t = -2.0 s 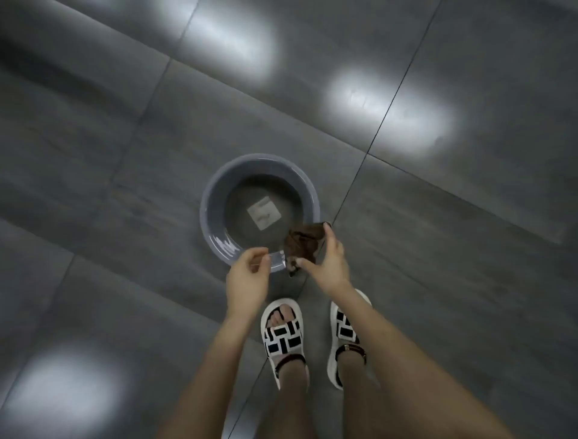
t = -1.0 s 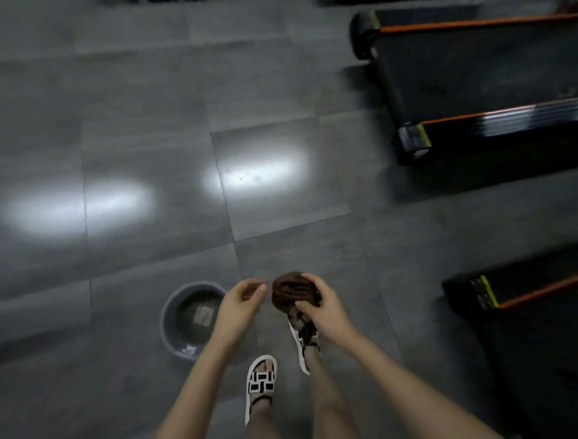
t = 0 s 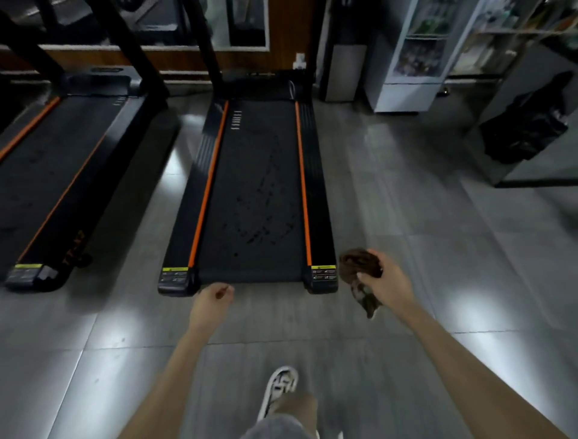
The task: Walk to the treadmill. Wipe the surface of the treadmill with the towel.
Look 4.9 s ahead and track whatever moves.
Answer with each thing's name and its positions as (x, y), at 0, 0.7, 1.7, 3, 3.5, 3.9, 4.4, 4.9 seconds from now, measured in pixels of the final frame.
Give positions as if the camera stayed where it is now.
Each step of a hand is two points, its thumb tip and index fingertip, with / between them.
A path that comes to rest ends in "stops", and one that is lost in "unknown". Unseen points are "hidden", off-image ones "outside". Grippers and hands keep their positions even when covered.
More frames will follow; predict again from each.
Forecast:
brown wet towel: (359, 274) (425, 148) (379, 66) (293, 112) (273, 121) (277, 102) (277, 105) (282, 107)
left hand: (231, 289)/(233, 296) (352, 183)/(351, 186) (356, 92)/(352, 97) (301, 129)/(299, 132) (274, 132)/(270, 134) (269, 115)/(265, 116) stops
right hand: (359, 274)/(365, 251) (426, 146)/(426, 134) (380, 64)/(371, 57) (293, 111)/(286, 110) (271, 120)/(266, 118) (275, 98)/(273, 94) (275, 109)/(269, 104) (283, 110)/(277, 110)

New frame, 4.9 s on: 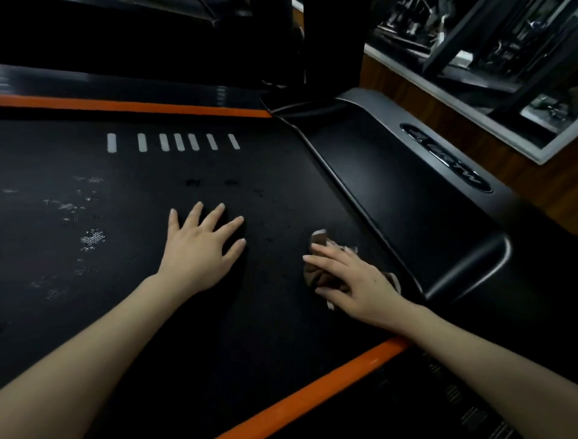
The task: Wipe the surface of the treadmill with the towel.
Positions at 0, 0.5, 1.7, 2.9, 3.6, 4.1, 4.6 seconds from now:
brown wet towel: (334, 272) (304, 241) (286, 171) (256, 152) (293, 159) (288, 185) (287, 212)
left hand: (245, 237)/(243, 209) (243, 215)/(238, 190) (231, 189)/(226, 169) (217, 171)/(215, 153) (216, 173)/(214, 153) (220, 203)/(211, 181) (206, 247)/(197, 220)
right hand: (317, 287)/(303, 252) (291, 262)/(275, 235) (268, 170)/(265, 152) (238, 148)/(236, 132) (287, 158)/(281, 141) (268, 174)/(270, 164) (268, 218)/(266, 196)

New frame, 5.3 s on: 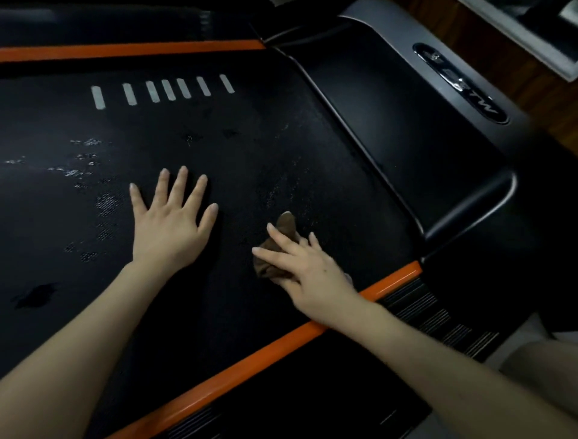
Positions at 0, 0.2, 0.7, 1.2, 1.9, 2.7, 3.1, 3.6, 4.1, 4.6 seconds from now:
brown wet towel: (284, 254) (348, 227) (298, 203) (255, 177) (243, 119) (210, 127) (235, 92) (234, 80) (254, 67) (192, 81)
left hand: (214, 203)/(202, 173) (213, 205)/(201, 174) (205, 202)/(200, 174) (193, 169)/(186, 145) (192, 171)/(188, 146) (164, 131)/(148, 107) (164, 130)/(148, 105) stops
right hand: (272, 269)/(249, 239) (341, 228)/(326, 194) (293, 214)/(270, 185) (241, 183)/(229, 161) (225, 116)/(224, 95) (188, 125)/(179, 104) (215, 85)/(216, 68) (213, 68)/(223, 58) (243, 56)/(256, 50) (171, 76)/(174, 62)

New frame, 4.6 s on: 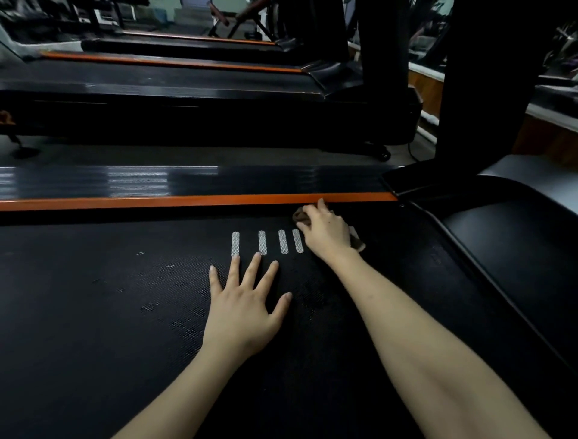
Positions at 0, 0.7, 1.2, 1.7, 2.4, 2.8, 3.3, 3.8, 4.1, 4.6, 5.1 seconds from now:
brown wet towel: (318, 226) (302, 295) (316, 345) (347, 369) outside outside outside (310, 415) (290, 389) (289, 319) (291, 304)
left hand: (289, 292)/(276, 252) (241, 321)/(238, 282) (234, 316)/(236, 281) (232, 316)/(235, 282) outside/(234, 378) outside/(234, 376) (226, 432)/(235, 376) (202, 378)/(204, 331) (200, 374)/(208, 327) (214, 314)/(216, 279) (209, 317)/(216, 276)
right hand: (300, 222)/(305, 209) (284, 299)/(278, 269) (308, 350)/(292, 312) (336, 375)/(319, 331) outside outside outside (282, 413)/(266, 376) (271, 388)/(248, 356) (266, 318)/(253, 293) (271, 301)/(259, 280)

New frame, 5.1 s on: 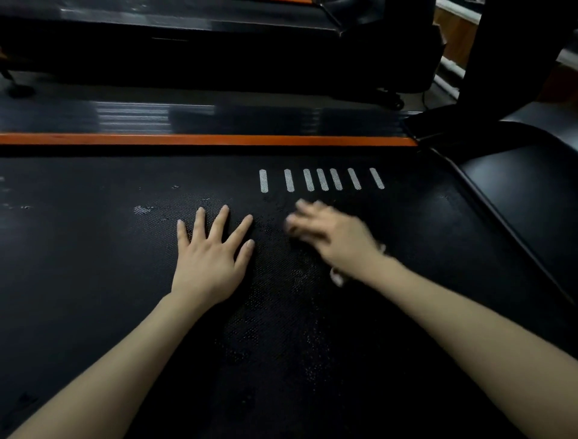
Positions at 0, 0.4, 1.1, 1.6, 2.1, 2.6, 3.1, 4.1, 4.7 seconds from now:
brown wet towel: (320, 235) (291, 223) (342, 171) (281, 175) (284, 267) (267, 305) (242, 405) outside outside
left hand: (252, 241)/(250, 210) (253, 241)/(251, 209) (252, 238)/(252, 208) (249, 238)/(250, 208) (232, 230)/(229, 209) (180, 291)/(178, 259) stops
right hand: (302, 233)/(290, 214) (270, 217)/(260, 197) (326, 159)/(324, 150) (267, 167)/(259, 151) (253, 310)/(248, 264) (256, 319)/(232, 294) (232, 432)/(197, 399) outside outside

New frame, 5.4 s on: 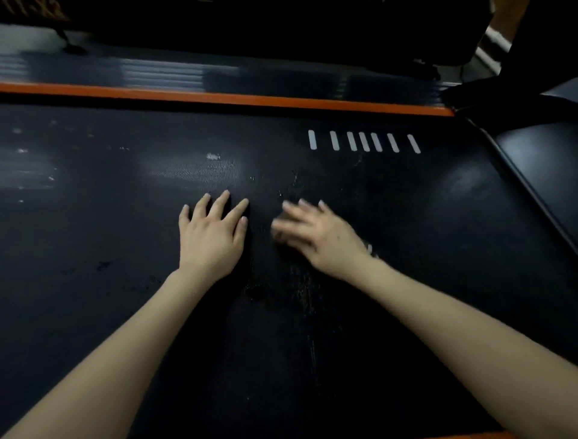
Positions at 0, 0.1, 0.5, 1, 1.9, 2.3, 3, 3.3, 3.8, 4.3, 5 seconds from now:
brown wet towel: (304, 234) (305, 191) (302, 181) (318, 160) (275, 144) (241, 128) (269, 167) (281, 173) (286, 221) (300, 291) (309, 370)
left hand: (244, 216)/(243, 199) (240, 212)/(232, 197) (235, 197)/(226, 173) (235, 197)/(229, 172) (236, 163)/(225, 142) (233, 160)/(224, 142) (227, 161)/(224, 148) (191, 192)/(192, 183) (165, 252)/(164, 223) (161, 252)/(162, 219) (166, 245)/(162, 215)
right hand: (288, 235)/(273, 217) (290, 189)/(284, 168) (290, 183)/(277, 167) (304, 159)/(293, 144) (265, 145)/(252, 130) (230, 123)/(221, 108) (255, 171)/(242, 157) (264, 171)/(251, 154) (273, 224)/(255, 207) (297, 297)/(266, 274) (310, 390)/(276, 367)

